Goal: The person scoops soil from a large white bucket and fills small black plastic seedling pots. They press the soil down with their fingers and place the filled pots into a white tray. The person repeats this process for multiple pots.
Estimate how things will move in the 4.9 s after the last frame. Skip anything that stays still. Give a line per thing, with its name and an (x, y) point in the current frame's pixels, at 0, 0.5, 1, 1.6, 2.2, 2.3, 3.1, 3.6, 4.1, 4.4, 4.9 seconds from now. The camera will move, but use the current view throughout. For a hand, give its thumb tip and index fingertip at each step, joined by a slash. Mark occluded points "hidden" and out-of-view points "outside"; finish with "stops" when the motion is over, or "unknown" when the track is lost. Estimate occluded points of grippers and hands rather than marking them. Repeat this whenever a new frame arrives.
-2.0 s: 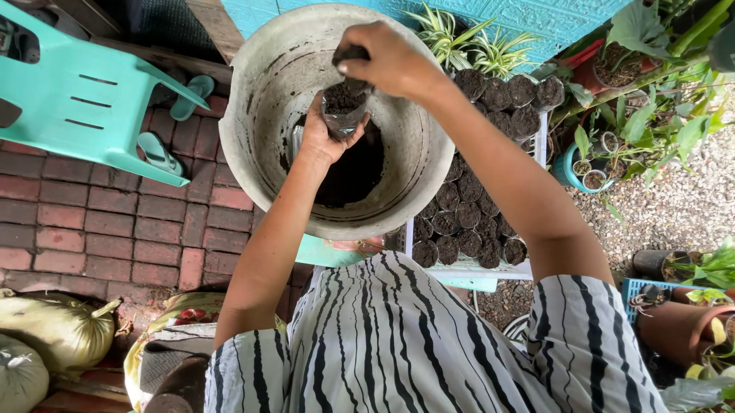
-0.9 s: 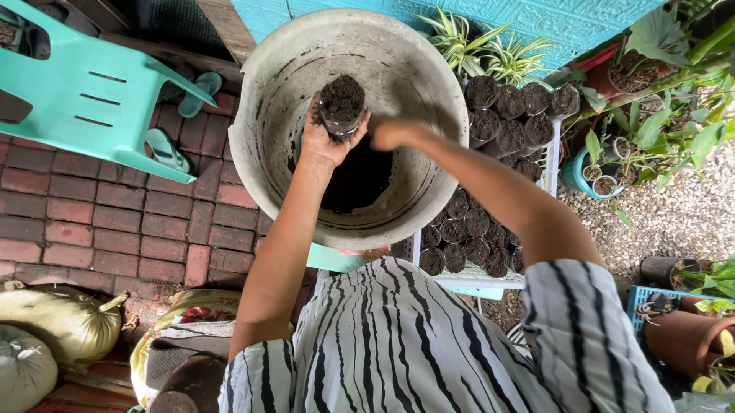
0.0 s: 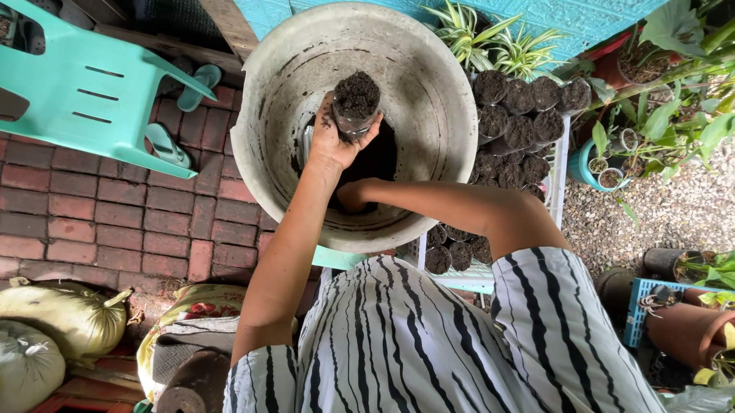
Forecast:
small black plastic seedling pot: (355, 106) (351, 101) (350, 111) (348, 107) (346, 104) (345, 104) (351, 107) (356, 114) (358, 120) (366, 120) (348, 103)
left hand: (331, 92)/(361, 91) (328, 87)/(357, 88) (329, 89)/(357, 89) (329, 90)/(354, 89) (327, 91)/(344, 90) (325, 90)/(343, 89) (330, 88)/(347, 85) (335, 97)/(355, 94) (337, 98)/(363, 98) (346, 98)/(379, 104) (325, 92)/(354, 88)
right hand: (349, 205)/(352, 207) (385, 136)/(389, 123) (352, 101)/(348, 86) (359, 89)/(361, 83) (354, 126)/(347, 116) (356, 132)/(347, 117) (365, 78)/(373, 67) (344, 110)/(349, 92) (359, 106)/(367, 91) (372, 94)/(381, 91) (365, 78)/(367, 49)

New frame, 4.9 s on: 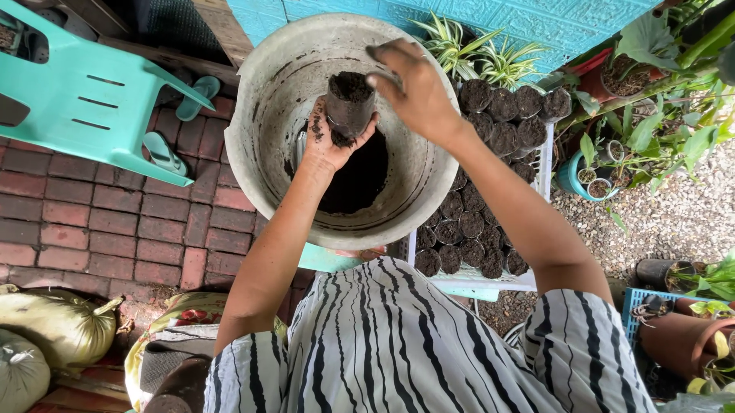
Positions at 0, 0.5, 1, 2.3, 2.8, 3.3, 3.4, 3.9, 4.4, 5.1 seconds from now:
left hand: (327, 96)/(355, 92) (325, 84)/(348, 85) (323, 88)/(337, 86) (333, 89)/(342, 93) (334, 98)/(331, 108) (342, 97)/(359, 96) (340, 94)/(357, 92) (327, 94)/(341, 94) (327, 88)/(353, 86) (324, 90)/(341, 89)
right hand: (366, 79)/(368, 51) (358, 112)/(361, 102) (337, 113)/(351, 86) (349, 102)/(363, 87) (346, 101)/(365, 82) (361, 107)/(365, 108) (373, 121)/(363, 113) (335, 125)/(344, 103) (346, 111)/(349, 105) (357, 101)/(359, 85)

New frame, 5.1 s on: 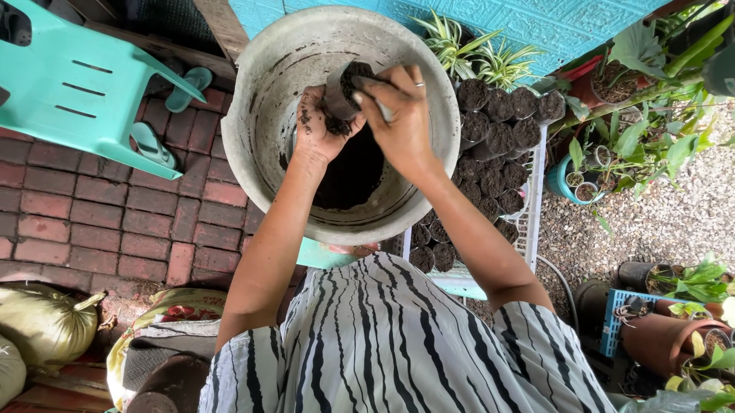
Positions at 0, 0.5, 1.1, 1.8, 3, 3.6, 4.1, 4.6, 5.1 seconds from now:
small black plastic seedling pot: (348, 92) (348, 89) (347, 95) (348, 99) (335, 94) (342, 94) (344, 102) (344, 107) (341, 85)
left hand: (324, 86)/(341, 85) (321, 94)/(333, 89) (327, 88)/(344, 89) (324, 80)/(350, 83) (311, 78)/(344, 77) (321, 80)/(343, 73) (321, 77)/(351, 82) (325, 84)/(350, 86) (316, 74)/(347, 71)
right hand: (359, 99)/(361, 82) (348, 100)/(360, 86) (365, 113)/(354, 103) (337, 107)/(342, 81) (345, 116)/(348, 82) (343, 88)/(350, 80) (350, 93)/(356, 72) (343, 103)/(352, 92) (363, 64)/(357, 48)

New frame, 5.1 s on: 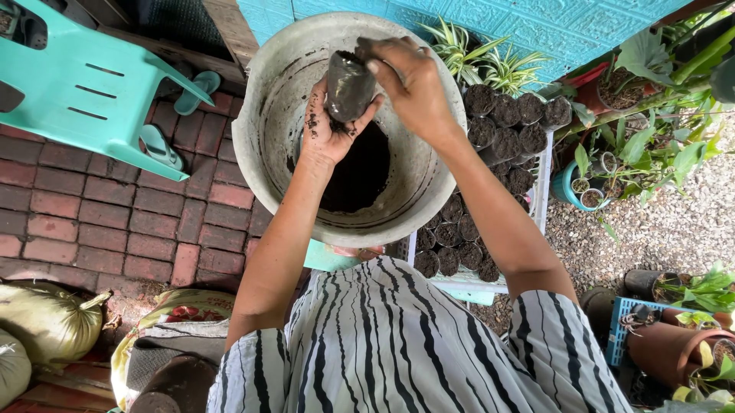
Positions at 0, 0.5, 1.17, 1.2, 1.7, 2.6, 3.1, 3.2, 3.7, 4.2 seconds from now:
small black plastic seedling pot: (348, 88) (344, 103) (343, 102) (342, 103) (353, 119) (359, 120) (361, 125) (361, 124) (364, 127) (359, 122)
left hand: (324, 77)/(354, 74) (326, 83)/(350, 81) (324, 84)/(340, 82) (324, 85)/(340, 82) (343, 93)/(326, 100) (348, 127)/(351, 127) (347, 129)/(349, 129) (347, 129)/(348, 128) (354, 122)/(356, 125) (334, 117)/(335, 113)
right hand: (370, 67)/(365, 51) (356, 109)/(355, 103) (364, 89)/(382, 88) (360, 95)/(383, 81) (368, 113)/(370, 120) (354, 131)/(362, 122) (354, 136)/(358, 130) (351, 143)/(358, 132) (361, 144)/(356, 136) (375, 129)/(382, 126)

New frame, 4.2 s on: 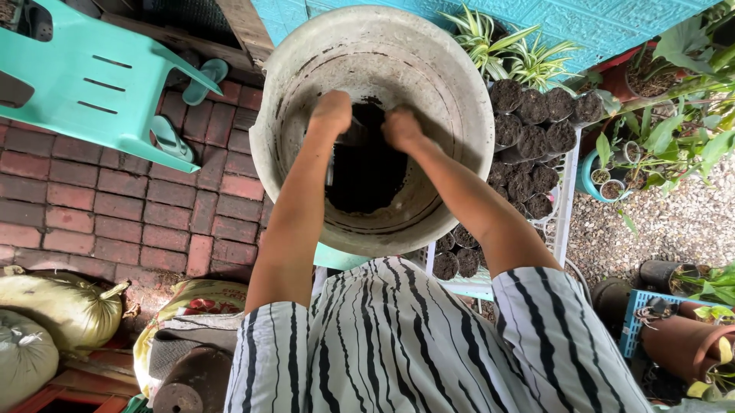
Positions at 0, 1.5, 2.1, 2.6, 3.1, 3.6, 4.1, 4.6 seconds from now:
left hand: (339, 116)/(340, 112) (347, 117)/(353, 107) (348, 125)/(360, 106) (357, 123)/(356, 113) (348, 126)/(352, 107) (349, 125)/(343, 116) (354, 132)/(349, 135) (358, 124)/(359, 106)
right hand: (381, 128)/(388, 125) (362, 206)/(366, 198) (376, 160)/(368, 148) (364, 104)/(362, 97) (376, 111)/(387, 104) (362, 115)/(369, 112) (354, 125)/(364, 112) (366, 112)/(369, 114)

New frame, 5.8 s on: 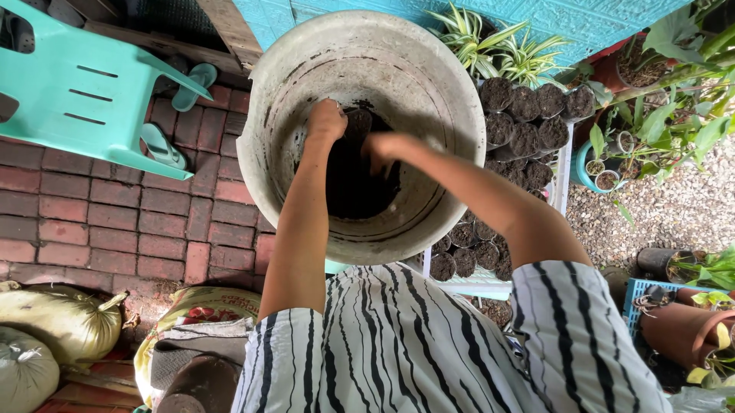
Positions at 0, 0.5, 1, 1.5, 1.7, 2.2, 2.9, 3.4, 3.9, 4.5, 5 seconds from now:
small black plastic seedling pot: (357, 124) (353, 123) (356, 121) (356, 125) (353, 124) (354, 127) (373, 108) (367, 122) (371, 142) (491, 156) (504, 187)
left hand: (343, 117)/(339, 114) (340, 118)/(339, 117) (344, 123)/(334, 122) (350, 123)/(352, 121) (344, 128)/(349, 123) (340, 133)/(333, 136) (336, 86)/(352, 114) (342, 108)/(366, 104) (345, 118)/(368, 122) (460, 126)/(469, 131) (459, 191)/(470, 191)
right hand: (371, 164)/(364, 156) (359, 111)/(351, 104) (363, 115)/(371, 112) (351, 129)/(350, 125) (351, 134)/(352, 120) (363, 122)/(371, 134) (396, 97)/(396, 98) (381, 110)/(389, 89) (367, 136)/(377, 122) (528, 144)/(513, 148) (540, 179)/(528, 191)

